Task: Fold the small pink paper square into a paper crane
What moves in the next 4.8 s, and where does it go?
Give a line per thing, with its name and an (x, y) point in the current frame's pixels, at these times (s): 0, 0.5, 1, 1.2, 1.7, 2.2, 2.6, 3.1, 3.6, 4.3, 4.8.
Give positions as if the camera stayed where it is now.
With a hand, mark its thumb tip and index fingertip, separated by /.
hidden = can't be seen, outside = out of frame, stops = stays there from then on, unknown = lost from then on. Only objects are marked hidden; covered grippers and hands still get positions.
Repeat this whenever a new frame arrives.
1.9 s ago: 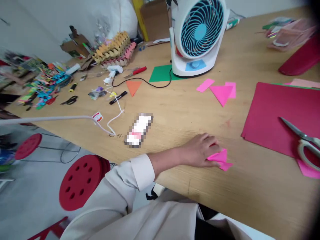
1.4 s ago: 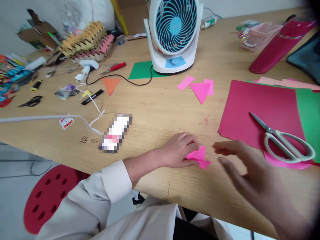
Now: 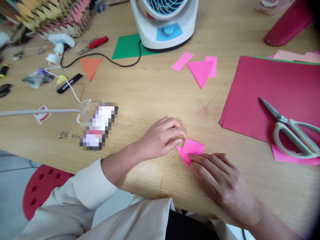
pink folded origami paper: (190, 151) (195, 150) (194, 151) (194, 150) (194, 150) (194, 149) (195, 149) (195, 148) (196, 147) (199, 140) (201, 145)
left hand: (182, 139)/(185, 139) (180, 151)/(192, 157) (183, 150)/(191, 154) (182, 150)/(188, 156) (186, 159)/(189, 161) (185, 154)/(192, 153) (188, 154)/(193, 153) (184, 158)/(194, 157) (190, 154)/(191, 153) (194, 147)/(201, 148) (200, 137)/(203, 126)
right hand: (202, 171)/(191, 167) (199, 167)/(192, 165) (201, 167)/(195, 165) (202, 162)/(198, 160) (203, 159)/(197, 155) (206, 156)/(203, 156) (206, 152)/(203, 149) (204, 150)/(203, 146) (203, 149)/(203, 139) (208, 140)/(202, 135) (203, 146)/(204, 149)

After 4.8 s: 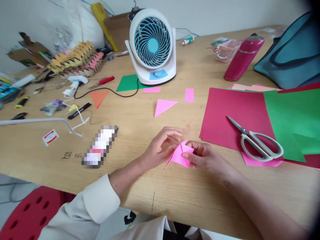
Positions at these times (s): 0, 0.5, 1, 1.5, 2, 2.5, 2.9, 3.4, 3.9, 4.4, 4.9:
pink folded origami paper: (181, 154) (181, 148) (180, 153) (180, 151) (180, 147) (179, 150) (179, 149) (176, 139) (178, 139) (176, 140) (176, 141)
left hand: (178, 147)/(181, 139) (180, 142)/(183, 145) (185, 152)/(179, 150) (183, 152)/(177, 150) (176, 141)/(178, 148) (178, 146)/(176, 149) (176, 144)/(170, 149) (171, 136)/(168, 141) (174, 138)/(170, 143) (172, 138)/(165, 146) (173, 138)/(165, 145)
right hand: (182, 154)/(186, 158) (180, 146)/(181, 159) (181, 152)/(187, 164) (180, 148)/(184, 158) (178, 153)/(185, 159) (178, 152)/(187, 161) (182, 147)/(186, 161) (179, 149)/(180, 151) (181, 145)/(183, 149) (180, 146)/(182, 150) (182, 144)/(183, 154)

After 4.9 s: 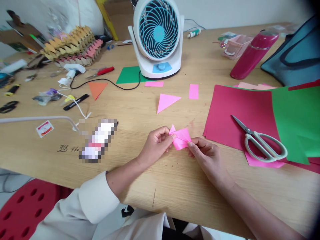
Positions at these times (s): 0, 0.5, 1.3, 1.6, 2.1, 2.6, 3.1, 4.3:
pink folded origami paper: (181, 138) (179, 142) (180, 148) (181, 148) (181, 151) (182, 150) (184, 148) (185, 157)
left hand: (178, 135)/(169, 142) (177, 135)/(169, 140) (180, 144)/(172, 145) (182, 143)/(173, 146) (184, 144)/(175, 147) (183, 143)/(176, 147) (185, 144)/(175, 149) (186, 151)/(174, 158)
right hand: (187, 142)/(188, 151) (186, 146)/(187, 159) (180, 159)/(183, 165) (179, 158)/(185, 164) (176, 160)/(190, 163) (178, 158)/(190, 164) (178, 157)/(190, 163) (184, 148)/(186, 151)

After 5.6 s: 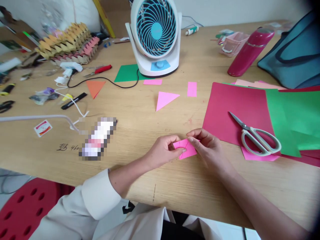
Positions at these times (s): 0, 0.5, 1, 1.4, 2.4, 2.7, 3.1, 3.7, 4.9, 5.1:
pink folded origami paper: (186, 148) (179, 137) (182, 141) (182, 149) (187, 144) (187, 144) (186, 140) (184, 136) (177, 140) (177, 140)
left hand: (187, 150)/(179, 150) (181, 140)/(175, 132) (183, 142)/(183, 139) (185, 146)/(180, 151) (184, 149)/(178, 152) (185, 151)/(182, 153) (183, 141)/(180, 137) (173, 129)/(181, 139) (177, 141)/(177, 140) (175, 141)/(177, 138)

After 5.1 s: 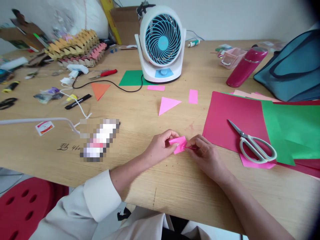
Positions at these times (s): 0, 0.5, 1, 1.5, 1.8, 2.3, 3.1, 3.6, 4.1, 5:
pink folded origami paper: (179, 144) (177, 146) (178, 147) (179, 151) (180, 151) (180, 149) (181, 152) (181, 152) (181, 152) (179, 149)
left hand: (177, 145)/(179, 142) (174, 148)/(179, 141) (173, 148)/(178, 142) (179, 151)/(181, 152) (179, 152)/(184, 152) (177, 156)/(184, 152) (179, 158)/(185, 151) (179, 157)/(185, 151) (179, 155)/(184, 151) (178, 151)/(179, 154)
right hand: (189, 148)/(187, 151) (188, 149)/(186, 153) (187, 148)/(182, 150) (186, 151)/(182, 152) (187, 155)/(183, 156) (189, 160)/(186, 162) (191, 158)/(189, 162) (187, 159)/(186, 159) (184, 159)/(184, 154) (188, 155)/(186, 159)

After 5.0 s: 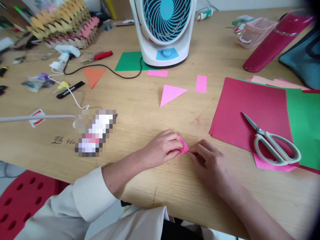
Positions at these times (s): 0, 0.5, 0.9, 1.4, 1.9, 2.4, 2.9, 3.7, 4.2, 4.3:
right hand: (192, 153)/(190, 158) (193, 151)/(193, 156) (193, 153)/(194, 158) (191, 153)/(192, 156) (192, 151)/(194, 157) (193, 154)/(193, 152) (193, 167)/(185, 151) (192, 165)/(184, 152) stops

